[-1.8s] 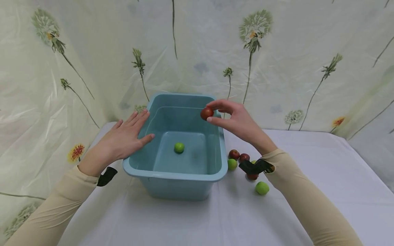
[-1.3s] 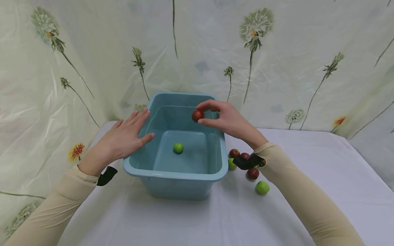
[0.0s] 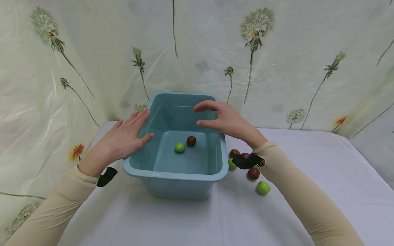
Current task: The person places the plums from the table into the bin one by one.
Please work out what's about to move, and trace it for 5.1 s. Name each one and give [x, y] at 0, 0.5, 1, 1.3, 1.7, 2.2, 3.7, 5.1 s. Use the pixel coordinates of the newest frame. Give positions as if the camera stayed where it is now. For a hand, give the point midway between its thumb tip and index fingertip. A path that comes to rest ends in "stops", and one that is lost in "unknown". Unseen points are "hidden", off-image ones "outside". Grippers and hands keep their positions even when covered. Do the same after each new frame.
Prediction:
yellow-green plum: hidden [256, 164] [256, 164] [256, 164] [256, 164] [256, 164] [256, 158] [241, 129]
right hand: [203, 118] [219, 117] [234, 121] [241, 126] [250, 136] [259, 148] [263, 157] [248, 129]

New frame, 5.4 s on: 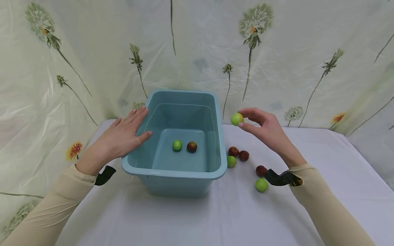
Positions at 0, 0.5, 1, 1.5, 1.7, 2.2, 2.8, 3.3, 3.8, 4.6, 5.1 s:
yellow-green plum: [237, 119] [223, 110] [202, 111] [189, 117] [187, 119] hidden hidden hidden hidden hidden hidden
right hand: [244, 119] [231, 110] [211, 111] [198, 118] [196, 119] [199, 116] [219, 114] [234, 121] [244, 132] [251, 149] [249, 153]

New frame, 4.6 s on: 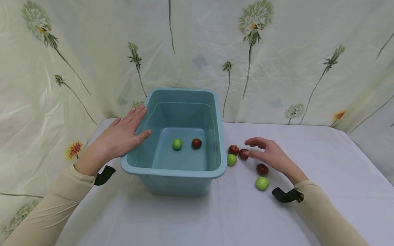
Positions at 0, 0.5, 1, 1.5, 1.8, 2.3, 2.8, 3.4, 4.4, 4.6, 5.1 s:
dark red plum: [244, 154] [244, 154] [244, 154] [244, 148] [245, 142] [241, 130] [237, 122] [226, 112] [201, 113] [196, 114] [189, 118]
right hand: [252, 147] [250, 151] [250, 151] [250, 146] [250, 141] [247, 129] [243, 121] [233, 112] [209, 113] [204, 114] [197, 118]

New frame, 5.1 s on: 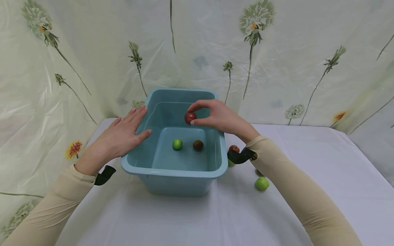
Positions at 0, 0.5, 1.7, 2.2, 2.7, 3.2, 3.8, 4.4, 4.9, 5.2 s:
dark red plum: [190, 118] [195, 153] stops
right hand: [198, 118] [203, 116] [233, 121] [240, 128] [243, 136] [243, 141] [245, 144] [243, 147] [240, 149] [240, 149]

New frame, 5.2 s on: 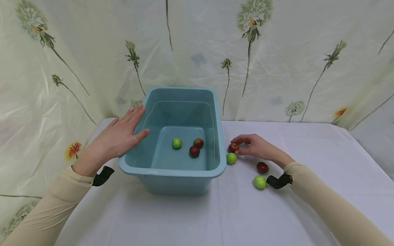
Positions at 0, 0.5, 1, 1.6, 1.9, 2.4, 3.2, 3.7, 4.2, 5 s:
red plum with an orange spot: [233, 148] [236, 142] [236, 136] [237, 129] [239, 122] [234, 113] [212, 107] [197, 108] [190, 113] [187, 145]
right hand: [239, 147] [242, 141] [242, 136] [244, 128] [247, 122] [241, 114] [220, 108] [205, 108] [197, 114] [209, 112]

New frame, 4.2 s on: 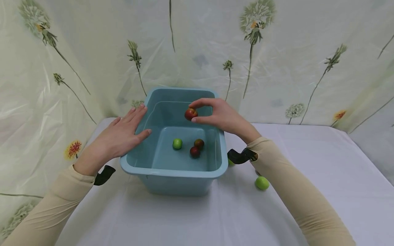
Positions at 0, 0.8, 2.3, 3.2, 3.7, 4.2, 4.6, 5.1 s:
red plum with an orange spot: [191, 114] [187, 145] stops
green plum: [231, 163] [231, 163] [231, 163] [231, 163] [232, 160] [233, 157] [234, 150] [236, 138]
right hand: [199, 115] [211, 113] [239, 130] [240, 153] [238, 157] [239, 155] [240, 149] [243, 137]

